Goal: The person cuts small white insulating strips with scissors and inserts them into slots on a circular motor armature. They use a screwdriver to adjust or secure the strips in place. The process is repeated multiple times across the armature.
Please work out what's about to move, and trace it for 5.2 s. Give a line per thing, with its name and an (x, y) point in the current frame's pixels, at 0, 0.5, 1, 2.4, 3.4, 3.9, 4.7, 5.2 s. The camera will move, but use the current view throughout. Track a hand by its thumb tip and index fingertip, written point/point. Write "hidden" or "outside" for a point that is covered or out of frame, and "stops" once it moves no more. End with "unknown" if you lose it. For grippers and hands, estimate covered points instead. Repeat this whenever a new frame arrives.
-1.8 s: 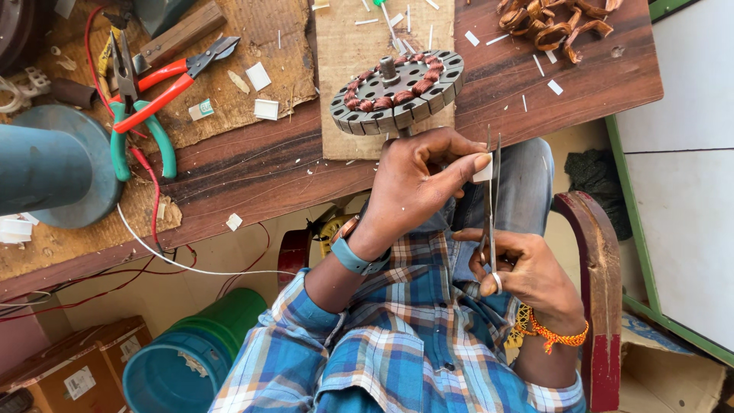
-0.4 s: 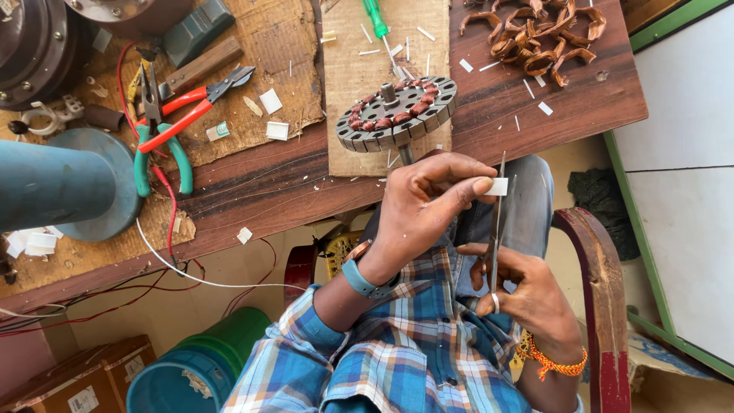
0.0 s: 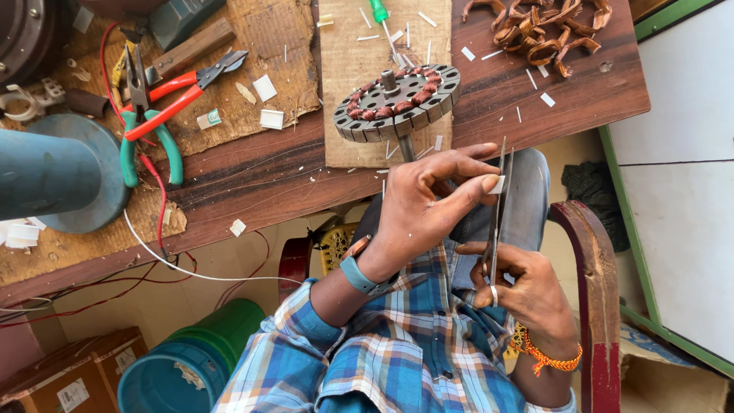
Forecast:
steel scissors: (497, 218) (498, 219) (528, 93) (471, 77) stops
small white insulating strip: (494, 185) (490, 181) (496, 155) (505, 185) (516, 184) hidden hidden hidden
left hand: (487, 179)/(493, 171) (482, 175)/(488, 169) (490, 161)/(489, 151) (496, 188)/(500, 178) (505, 194)/(510, 173) (482, 170)/(488, 158) (481, 199)/(477, 204) (487, 195)/(479, 194)
right hand: (469, 302)/(462, 253) (483, 280)/(475, 261) (537, 141)/(554, 101) (506, 183)/(523, 181) (530, 187)/(542, 171) (495, 159)/(506, 153) (482, 197)/(489, 196) (500, 176)/(501, 168)

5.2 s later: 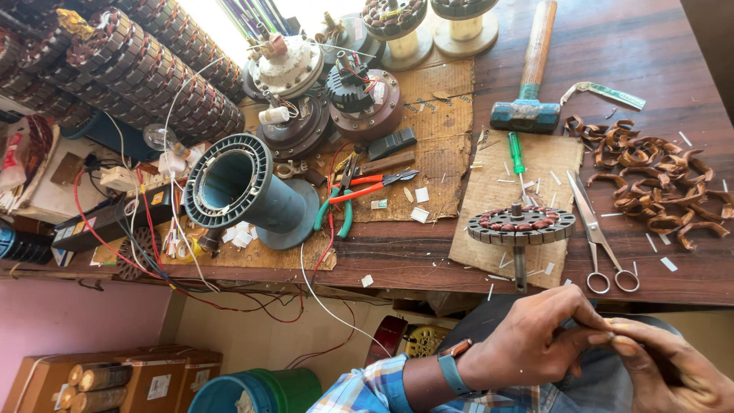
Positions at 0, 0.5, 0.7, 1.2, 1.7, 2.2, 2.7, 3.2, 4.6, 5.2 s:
round motor armature with copper coils and shaft: (521, 226) (521, 226) (521, 226) (521, 226) (521, 226) (535, 232) (523, 222) (530, 241) (532, 223) (534, 237)
small white insulating strip: hidden hidden hidden (617, 364) (642, 355) (672, 343) (679, 315) (568, 268) (560, 221) (559, 235)
left hand: (600, 341)/(592, 337) (590, 325)/(586, 318) (586, 319)/(578, 310) (595, 373)/(607, 356) (596, 360)/(593, 348) (525, 259)/(546, 210) (517, 231)/(517, 200) (525, 257)/(535, 221) (537, 233)/(538, 201) (549, 253)/(549, 216)
right hand: (623, 338)/(625, 330) (613, 326)/(630, 318) (596, 317)/(615, 313) (634, 362)/(627, 357) (629, 365)/(620, 362) (678, 349)/(681, 346) (682, 316)/(688, 321) (577, 262)/(584, 262) (566, 221)/(577, 218) (572, 237)/(574, 228)

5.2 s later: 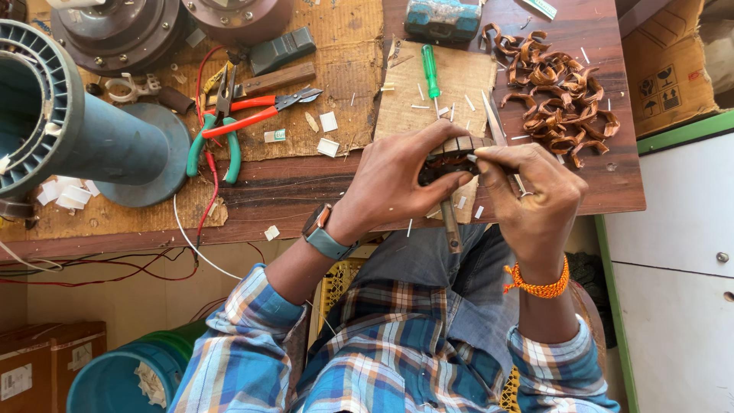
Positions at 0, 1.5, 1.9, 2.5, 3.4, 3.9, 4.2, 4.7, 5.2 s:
round motor armature with copper coils and shaft: (451, 162) (462, 160) (473, 164) (476, 156) (450, 167) (433, 178) (434, 185) (431, 197) (431, 209)
left hand: (461, 177)/(461, 137) (456, 176)/(457, 151) (467, 180)/(456, 159) (470, 174)/(454, 154) (439, 184)/(456, 153) (432, 197)/(418, 158) (433, 199)/(418, 170) (433, 210)/(415, 182) (432, 231)/(408, 195)
right hand: (482, 158)/(486, 150) (494, 180)/(478, 163) (513, 192)/(485, 170) (498, 180)/(480, 161) (448, 180)/(478, 150) (437, 193)/(449, 158) (438, 199)/(458, 149) (435, 208)/(448, 173) (438, 224)/(459, 175)

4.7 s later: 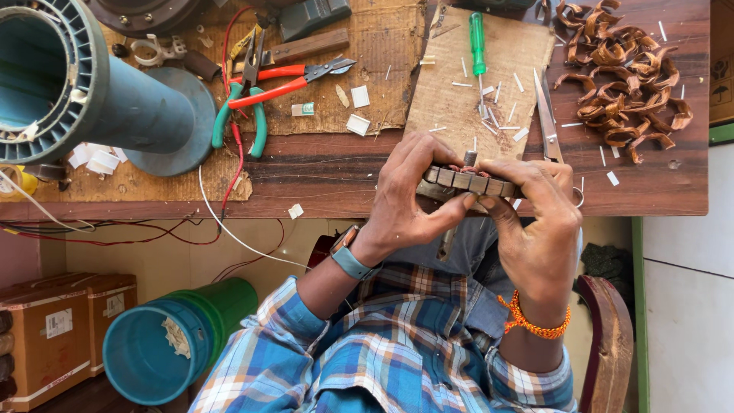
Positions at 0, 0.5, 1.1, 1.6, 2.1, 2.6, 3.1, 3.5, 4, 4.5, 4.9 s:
round motor armature with copper coils and shaft: (468, 184) (466, 197) (460, 205) (472, 204) (490, 168) (490, 133) (488, 127) (486, 131) (486, 132) (492, 140) (491, 139)
green-handled screwdriver: (478, 65) (478, 65) (478, 65) (478, 65) (479, 42) (647, 187) (580, 186) (554, 185) (617, 204) (601, 166) (576, 166)
left hand: (468, 197)/(451, 166) (464, 220)/(442, 180) (460, 233)/(444, 203) (464, 237)/(470, 197) (470, 199)/(480, 155) (476, 163)/(504, 125) (472, 163)/(503, 122) (486, 160)/(499, 117) (467, 171)/(493, 125) (478, 179)/(506, 133) (481, 174)/(517, 134)
right hand: (471, 195)/(489, 159) (472, 212)/(500, 162) (466, 225)/(482, 194) (523, 250)/(504, 198) (459, 69)/(486, 15) (617, 187)/(635, 164) (547, 172)/(564, 164) (518, 164)/(539, 166) (590, 199)/(599, 188) (564, 175)/(584, 166) (535, 168)/(559, 161)

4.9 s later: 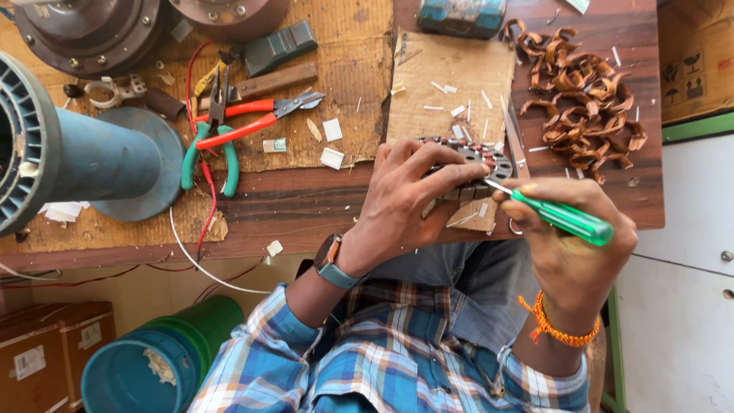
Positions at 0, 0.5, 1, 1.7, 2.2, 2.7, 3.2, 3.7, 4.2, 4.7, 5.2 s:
round motor armature with copper coils and shaft: (462, 168) (462, 165) (457, 162) (463, 165) (463, 162) (465, 162) (463, 163) (448, 154) (443, 155) (442, 166) (450, 169)
green-handled screwdriver: (541, 209) (548, 194) (595, 220) (532, 216) (519, 226) (544, 220) (573, 240) (510, 106) (442, 95) stops
left hand: (454, 200)/(486, 164) (452, 196)/(480, 160) (429, 172)/(451, 145) (449, 190)/(491, 143) (451, 171)/(485, 145) (455, 180)/(487, 144) (452, 196)/(483, 148) (434, 178)/(452, 145) (423, 178)/(435, 148) (415, 193)/(426, 162) (429, 195)/(449, 166)
right hand: (504, 198)/(526, 190) (520, 180)/(528, 174) (582, 209)/(583, 198) (505, 198)/(518, 190) (494, 204)/(511, 200) (516, 206)/(532, 197) (551, 222)/(567, 210) (496, 118)/(501, 111) (464, 189)/(468, 135) (456, 187)/(450, 139) (457, 191)/(455, 145)

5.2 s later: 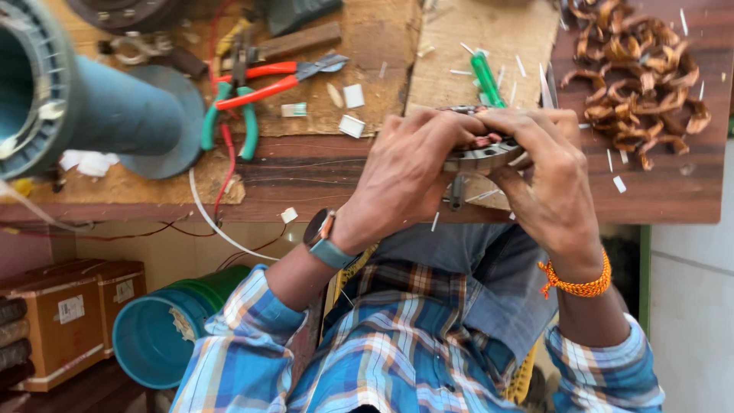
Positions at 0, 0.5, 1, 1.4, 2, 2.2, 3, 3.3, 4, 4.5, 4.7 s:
white insulating piece with folded edges: (351, 126) (351, 126) (349, 126) (326, 152) (283, 162) (287, 167) (303, 188) (309, 161) (323, 97) (353, 98) (364, 98)
left hand: (454, 170)/(477, 138) (332, 126)/(340, 108) (344, 148)/(345, 115) (336, 163)/(317, 142) (311, 168)/(287, 130) (324, 172)/(307, 146) (301, 191)/(299, 190) (351, 96)/(331, 68) (323, 101)/(333, 67) (328, 79)/(328, 66) (337, 79)/(336, 70)
right hand: (484, 168)/(486, 116) (497, 165)/(529, 110) (552, 144)/(556, 137) (581, 160)/(581, 156) (589, 172)/(581, 162) (600, 180)/(590, 172) (616, 191)/(598, 178) (644, 221)/(630, 192) (659, 219)/(631, 189) (644, 211)/(621, 185) (638, 197)/(616, 182)

